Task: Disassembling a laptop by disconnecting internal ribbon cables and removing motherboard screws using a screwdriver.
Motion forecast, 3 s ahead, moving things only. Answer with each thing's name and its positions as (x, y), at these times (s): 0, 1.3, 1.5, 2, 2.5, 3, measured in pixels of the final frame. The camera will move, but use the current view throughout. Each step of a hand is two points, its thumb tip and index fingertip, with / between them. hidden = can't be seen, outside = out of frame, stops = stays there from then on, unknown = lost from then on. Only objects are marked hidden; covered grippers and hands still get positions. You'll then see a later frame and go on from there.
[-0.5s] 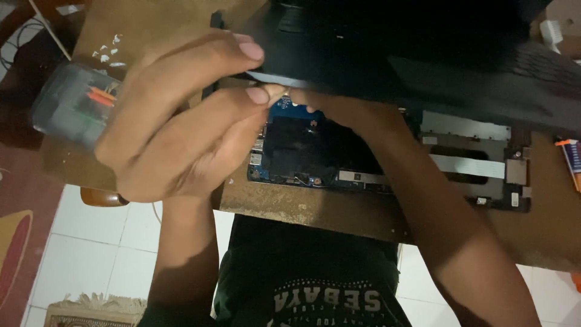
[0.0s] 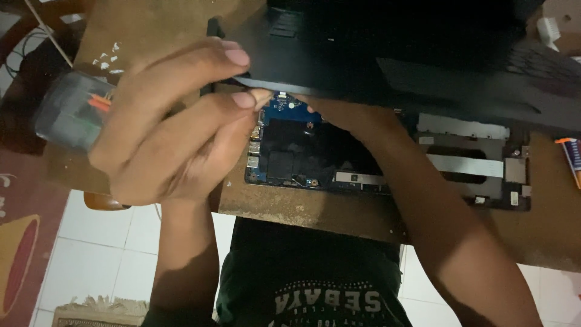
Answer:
black laptop keyboard top cover: (413, 62) (419, 68) (423, 75) (440, 93) (439, 90) (444, 91)
left hand: (254, 81)/(246, 92) (262, 85)/(250, 96) (267, 97)/(252, 107) (255, 102)/(250, 124) (257, 110)/(258, 130) (275, 125)/(296, 129)
right hand: (325, 101)/(333, 121) (296, 110)/(315, 147) (310, 143)/(312, 144) (416, 134)/(437, 113) (403, 133)/(444, 91) (404, 139)/(440, 107)

